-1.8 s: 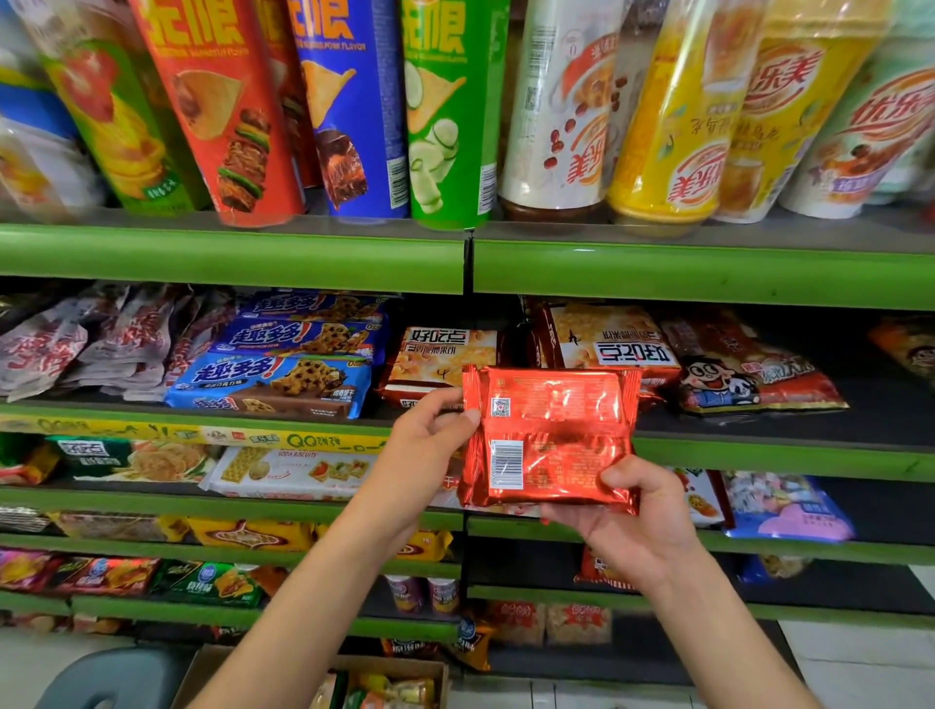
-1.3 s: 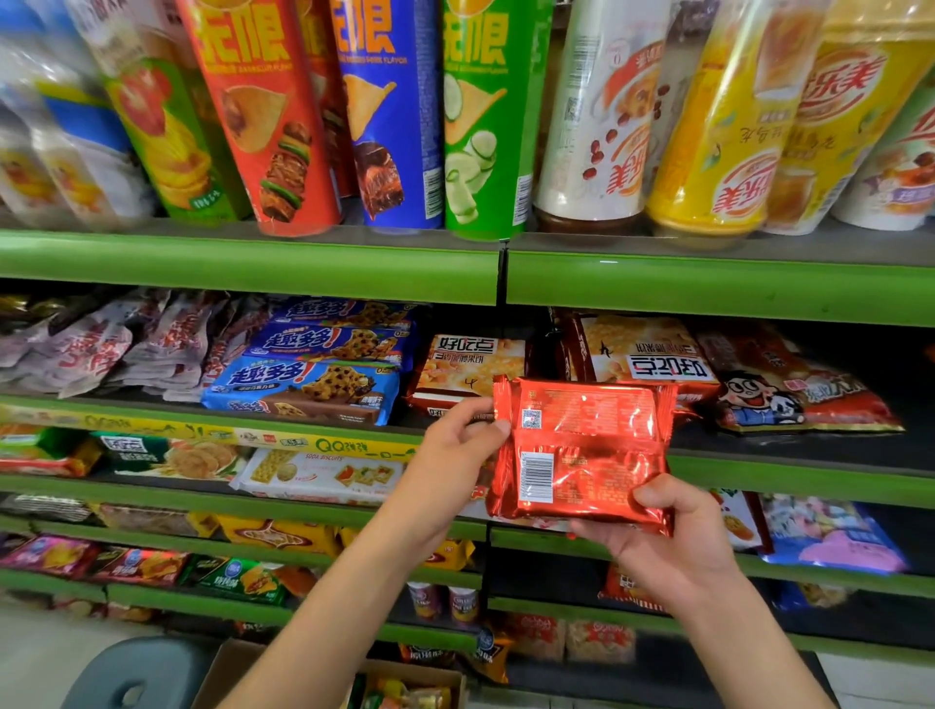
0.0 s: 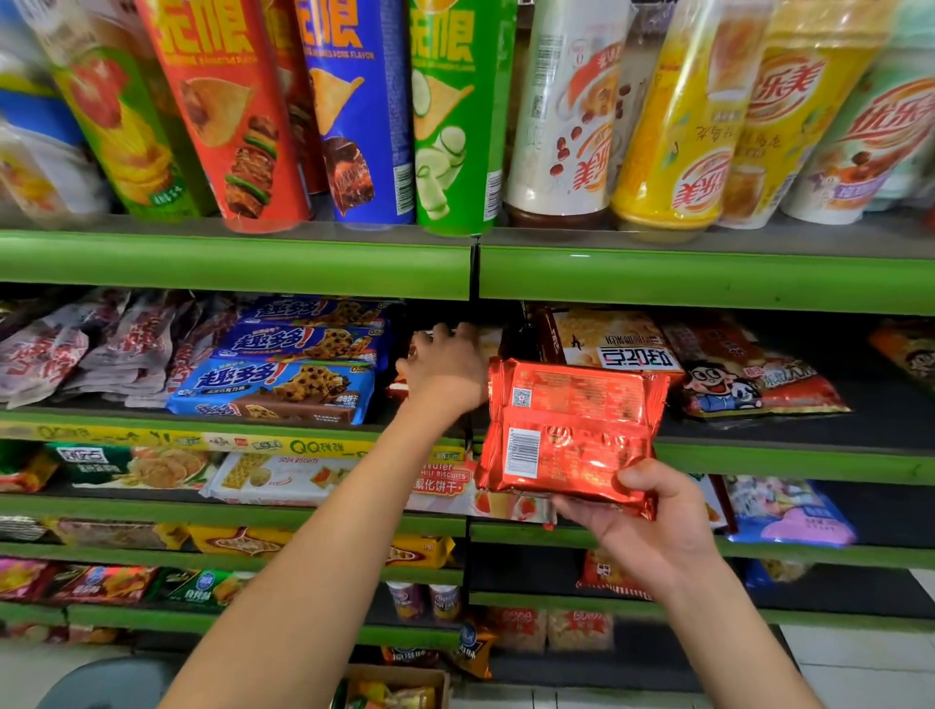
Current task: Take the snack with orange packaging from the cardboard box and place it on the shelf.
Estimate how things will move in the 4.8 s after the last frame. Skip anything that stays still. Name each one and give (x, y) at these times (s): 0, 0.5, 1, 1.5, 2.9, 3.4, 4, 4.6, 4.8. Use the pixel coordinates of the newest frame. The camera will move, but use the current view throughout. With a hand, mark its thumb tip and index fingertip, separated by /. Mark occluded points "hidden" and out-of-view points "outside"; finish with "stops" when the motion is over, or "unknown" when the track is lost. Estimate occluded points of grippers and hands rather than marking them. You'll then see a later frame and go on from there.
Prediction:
orange-red biscuit pack: (573, 434) (567, 418) (562, 421) (581, 421) (437, 352) (450, 347) (462, 327) (462, 320) (464, 315)
orange-red biscuit pack: (438, 365) (410, 388) (412, 386) (437, 352) (438, 400) (451, 391) (467, 355) (471, 349) (476, 342)
left hand: (489, 358)/(465, 327) (357, 383)/(393, 361) (362, 375)/(396, 359) (489, 358)/(447, 331) (387, 360)/(390, 338) (413, 391)/(429, 342) (453, 328)/(466, 301) (485, 336)/(490, 283) (549, 338)/(533, 325)
right hand: (607, 483)/(585, 434) (619, 467)/(600, 422) (609, 467)/(588, 421) (615, 459)/(590, 420) (466, 394)/(456, 331) (490, 394)/(477, 342) (493, 426)/(482, 384) (593, 402)/(585, 377) (628, 368)/(638, 349)

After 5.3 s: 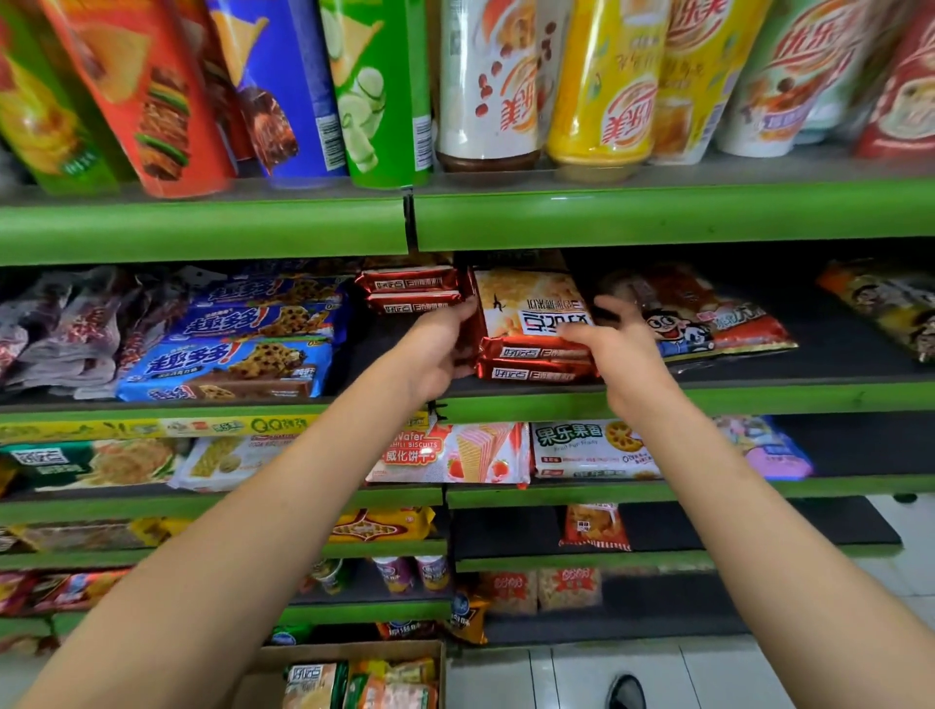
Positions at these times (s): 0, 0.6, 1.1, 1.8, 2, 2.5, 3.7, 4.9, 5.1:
orange-red biscuit pack: (532, 310) (478, 302) (517, 368) (577, 376) (575, 389) (555, 354) (576, 363) (576, 372) (565, 380)
orange-red biscuit pack: (529, 368) (468, 353) (410, 349) (393, 346) (400, 350) (410, 347) (397, 361) (413, 380) (412, 383)
left hand: (476, 305)/(490, 311) (455, 315)/(456, 317) (434, 363)/(407, 320) (365, 363)/(337, 319) (384, 304)/(381, 304) (435, 297)/(423, 289) (362, 393)/(378, 407) (364, 390)/(390, 380) (368, 393)/(395, 380)
right hand: (551, 330)/(586, 298) (558, 304)/(554, 303) (536, 379)/(540, 371) (630, 362)/(605, 353) (590, 338)/(570, 362) (537, 289)/(557, 288) (605, 405)/(619, 426) (640, 359)/(596, 356) (623, 368)/(582, 366)

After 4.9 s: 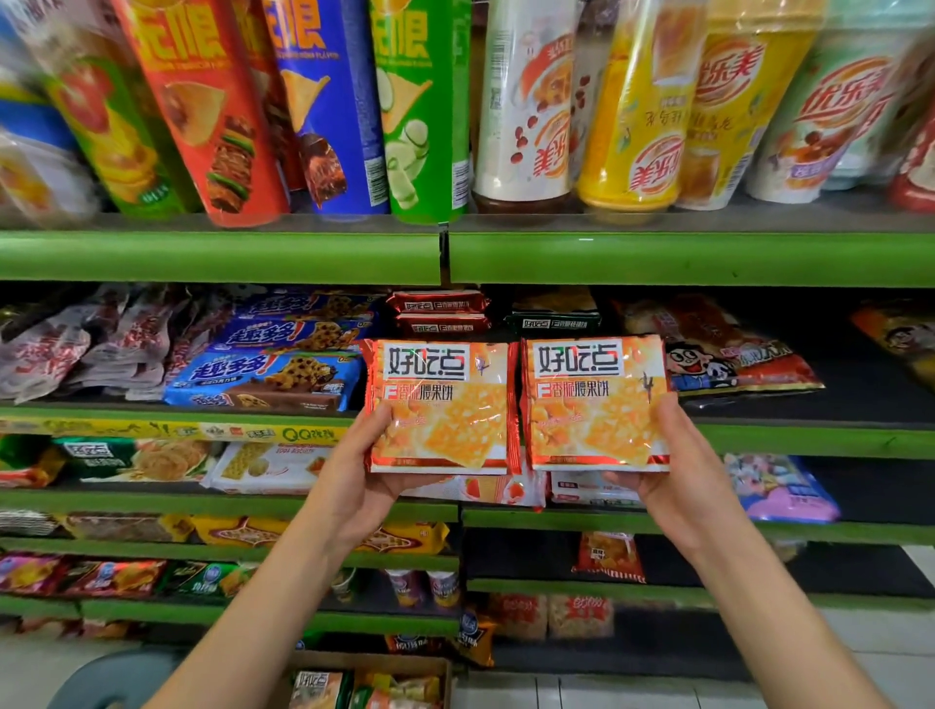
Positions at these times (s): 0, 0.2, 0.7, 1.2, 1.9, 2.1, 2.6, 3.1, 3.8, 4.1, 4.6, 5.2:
orange-red biscuit pack: (596, 402) (584, 409) (571, 400) (560, 401) (562, 401) (564, 398) (597, 378) (704, 232) outside outside outside outside
orange-red biscuit pack: (441, 406) (444, 410) (437, 402) (430, 401) (429, 397) (427, 393) (442, 367) (403, 264) hidden hidden hidden hidden
left hand: (391, 408)/(415, 398) (394, 411)/(419, 399) (394, 399)/(415, 388) (388, 401)/(407, 389) (392, 387)/(411, 384) (386, 386)/(406, 378) (385, 365)/(408, 341) (451, 313)/(506, 299) unknown
right hand: (659, 394)/(617, 387) (642, 401)/(602, 396) (629, 389)/(588, 385) (610, 389)/(580, 386) (613, 391)/(580, 385) (613, 390)/(584, 384) (651, 366)/(614, 354) (647, 298)/(591, 310) unknown

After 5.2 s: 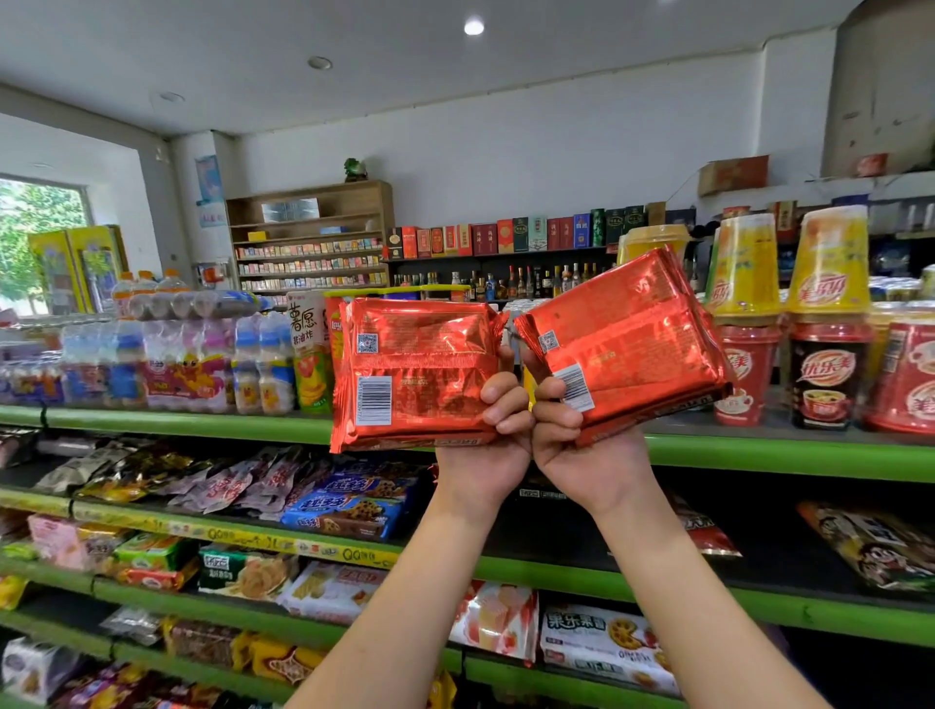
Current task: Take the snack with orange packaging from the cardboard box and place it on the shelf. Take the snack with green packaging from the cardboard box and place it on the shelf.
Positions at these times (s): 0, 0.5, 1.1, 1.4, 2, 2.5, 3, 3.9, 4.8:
orange-red biscuit pack: (625, 348) (622, 366) (596, 393) (567, 504) (538, 515) (463, 495) (454, 493) (449, 488) (449, 483)
orange-red biscuit pack: hidden hidden (446, 396) (435, 492) (442, 508) (450, 527) (452, 519) (443, 520) (434, 516)
right hand: (568, 379)/(526, 364) (565, 393)/(523, 382) (569, 422)/(543, 427) (608, 471)/(596, 478) (560, 524)/(565, 522) (470, 501)/(484, 497) (456, 529)/(474, 477) (457, 521)/(484, 484) outside

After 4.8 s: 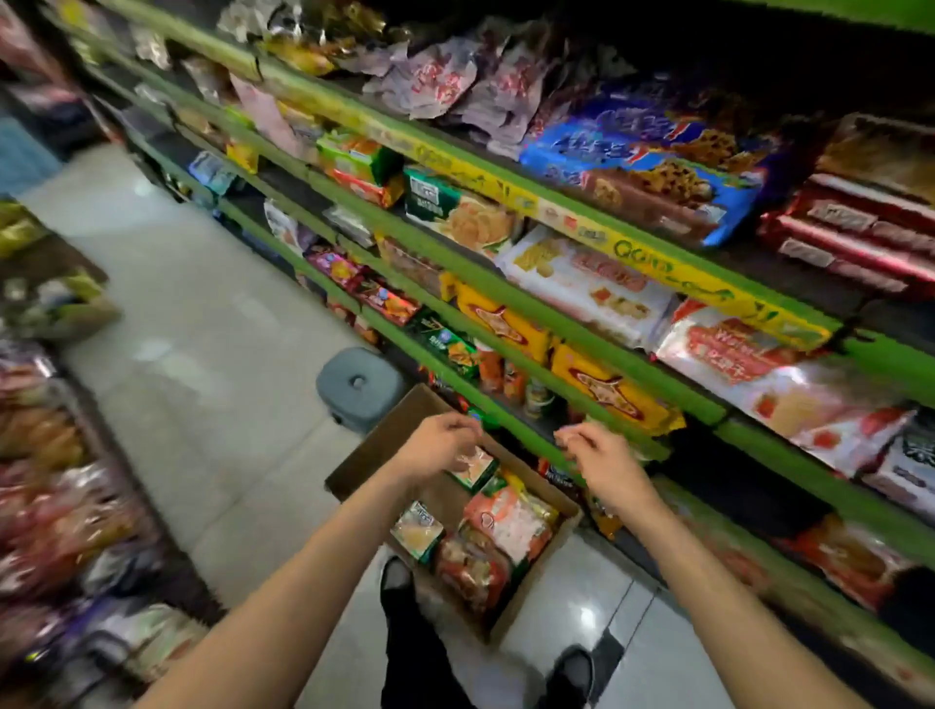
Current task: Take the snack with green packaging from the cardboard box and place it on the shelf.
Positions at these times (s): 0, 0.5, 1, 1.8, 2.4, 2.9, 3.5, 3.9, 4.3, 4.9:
stack of green biscuit packs: (418, 531) (418, 531) (415, 530) (407, 430) (554, 381) (747, 404) (874, 349) (910, 300) (868, 286) (853, 290)
left hand: (472, 441)/(480, 443) (387, 485)/(387, 490) (410, 505)/(412, 512) (372, 398)/(392, 409) (482, 364)/(474, 348) (637, 377)/(676, 394) (781, 329)/(827, 339) (812, 281)/(858, 295) (778, 271)/(815, 284) (769, 273)/(803, 291)
right hand: (564, 434)/(551, 440) (433, 505)/(431, 506) (418, 519)/(417, 534) (411, 415)/(428, 426) (594, 384)/(578, 390) (889, 400)/(800, 399) outside outside outside outside

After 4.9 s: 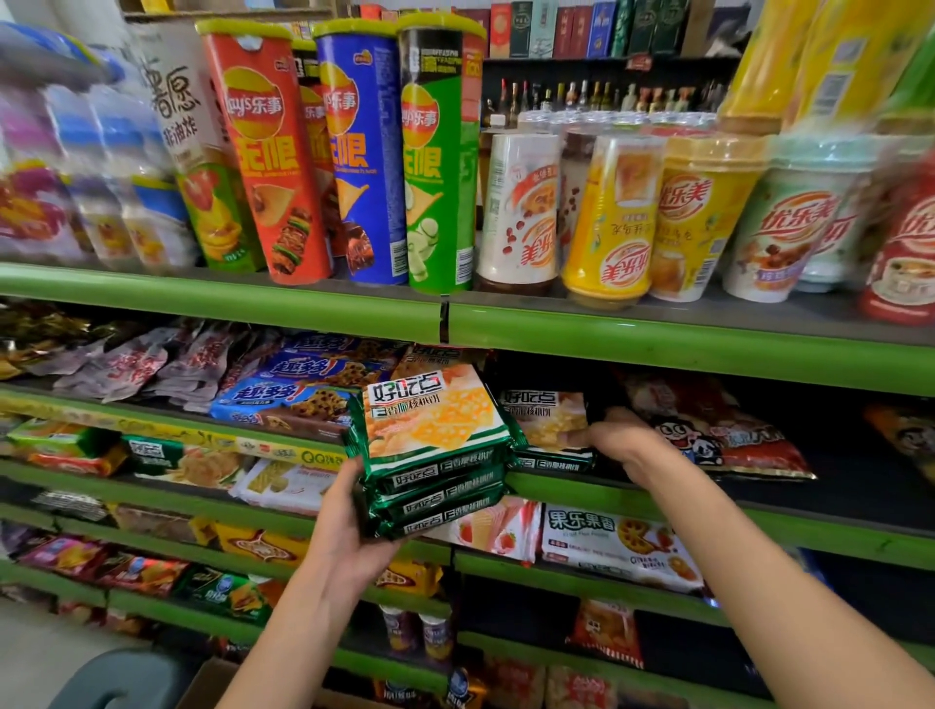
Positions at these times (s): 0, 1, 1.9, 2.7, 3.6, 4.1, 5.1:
stack of green biscuit packs: (431, 443) (407, 489) (358, 527) (356, 545) (352, 548) (352, 551) (360, 546)
green biscuit pack: (545, 427) (558, 506) (522, 527) (507, 538) (495, 545) (496, 549) (504, 543)
left hand: (372, 452)/(407, 452) (344, 492)/(377, 484) (292, 531)/(332, 526) (289, 544)/(325, 541) (282, 545)/(316, 549) (286, 548)/(317, 551) (300, 541)/(333, 544)
right hand: (554, 443)/(584, 419) (614, 499)/(617, 477) (584, 532)/(582, 505) (571, 531)/(566, 510) (554, 536)/(547, 513) (557, 541)/(550, 519) (559, 538)/(560, 521)

